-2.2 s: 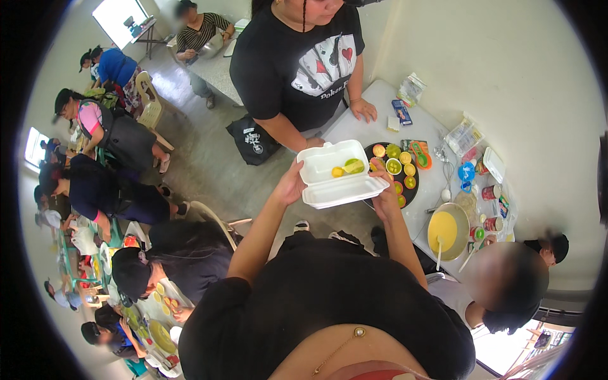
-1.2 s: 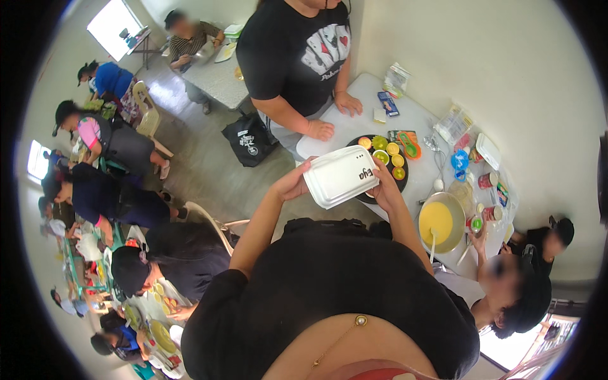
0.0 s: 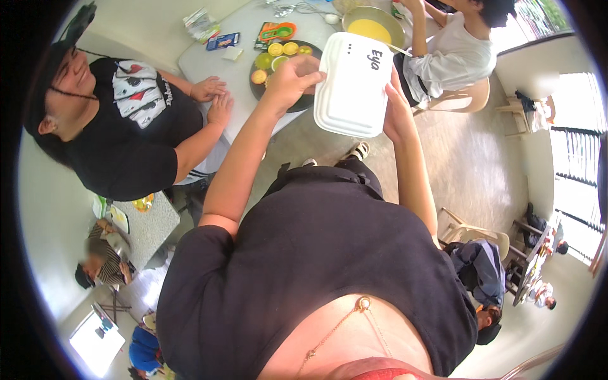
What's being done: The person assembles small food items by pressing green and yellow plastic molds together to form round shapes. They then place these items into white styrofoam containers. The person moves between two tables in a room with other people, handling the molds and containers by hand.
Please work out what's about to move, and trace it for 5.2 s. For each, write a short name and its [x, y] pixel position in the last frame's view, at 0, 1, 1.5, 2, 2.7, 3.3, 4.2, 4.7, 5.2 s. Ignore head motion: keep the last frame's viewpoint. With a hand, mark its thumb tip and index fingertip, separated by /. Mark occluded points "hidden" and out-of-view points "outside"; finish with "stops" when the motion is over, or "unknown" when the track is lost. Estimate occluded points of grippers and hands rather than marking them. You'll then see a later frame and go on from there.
white styrofoam clamshell container labeled Eya: [353, 85] [405, 119] [408, 112] [406, 116] [390, 146] [386, 164] [396, 160] [463, 161] [526, 153]
left hand: [324, 75]/[324, 69] [388, 116]/[384, 111] [390, 109]/[387, 104] [388, 113]/[389, 107] [380, 130]/[383, 122] [372, 151]/[381, 138] [385, 143]/[395, 132] [454, 145]/[458, 139] [523, 139]/[523, 135]
right hand: [386, 85]/[386, 60] [424, 116]/[419, 101] [426, 107]/[418, 95] [426, 113]/[415, 102] [411, 152]/[413, 135] [404, 172]/[411, 151] [409, 176]/[418, 154] [467, 196]/[470, 173] [529, 179]/[526, 165]

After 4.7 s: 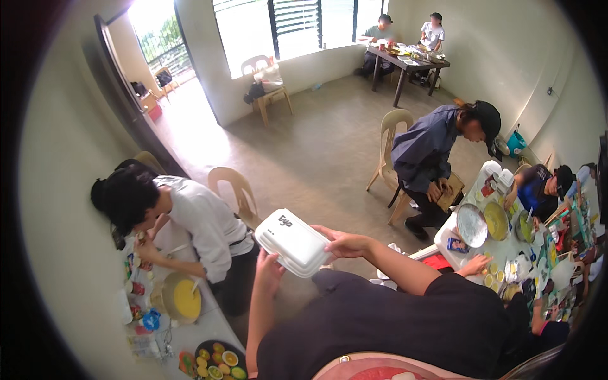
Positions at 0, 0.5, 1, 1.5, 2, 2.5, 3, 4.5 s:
white styrofoam clamshell container labeled Eya: [293, 243] [280, 150] [352, 95] [348, 61] [358, 55] [387, 47] [401, 39] [412, 57]
left hand: [277, 255]/[273, 240] [268, 140]/[266, 135] [338, 74]/[341, 76] [319, 65]/[321, 67] [332, 50]/[333, 51] [360, 41]/[361, 42] [370, 35]/[371, 37] [378, 47]/[378, 48]
right hand: [325, 250]/[306, 230] [308, 131]/[298, 128] [359, 79]/[360, 79] [356, 48]/[357, 49] [363, 43]/[363, 46] [388, 41]/[391, 43] [402, 34]/[402, 35] [412, 51]/[413, 54]

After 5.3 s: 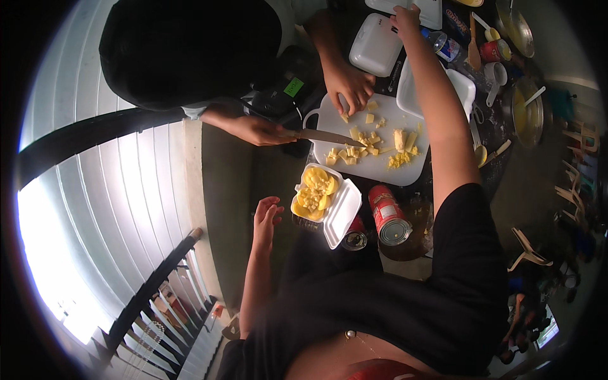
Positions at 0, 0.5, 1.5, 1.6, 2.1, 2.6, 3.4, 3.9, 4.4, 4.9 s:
white styrofoam clamshell container labeled Eya: [386, 5] [388, 13] [399, 59] [399, 59] [399, 59] hidden hidden hidden hidden hidden
left hand: [274, 204]/[278, 199] [275, 201]/[279, 195] [343, 315]/[356, 308] [353, 323]/[364, 317] [367, 361]/[370, 358] [362, 363]/[363, 360] [362, 373]/[361, 371] [376, 375]/[377, 373] [394, 371]/[394, 369] [397, 374]/[397, 372]
right hand: [394, 10]/[408, 5] [474, 116]/[474, 105] [325, 373]/[336, 374] [320, 373]/[330, 374] outside [320, 374]/[324, 374] outside/[335, 379] outside outside outside

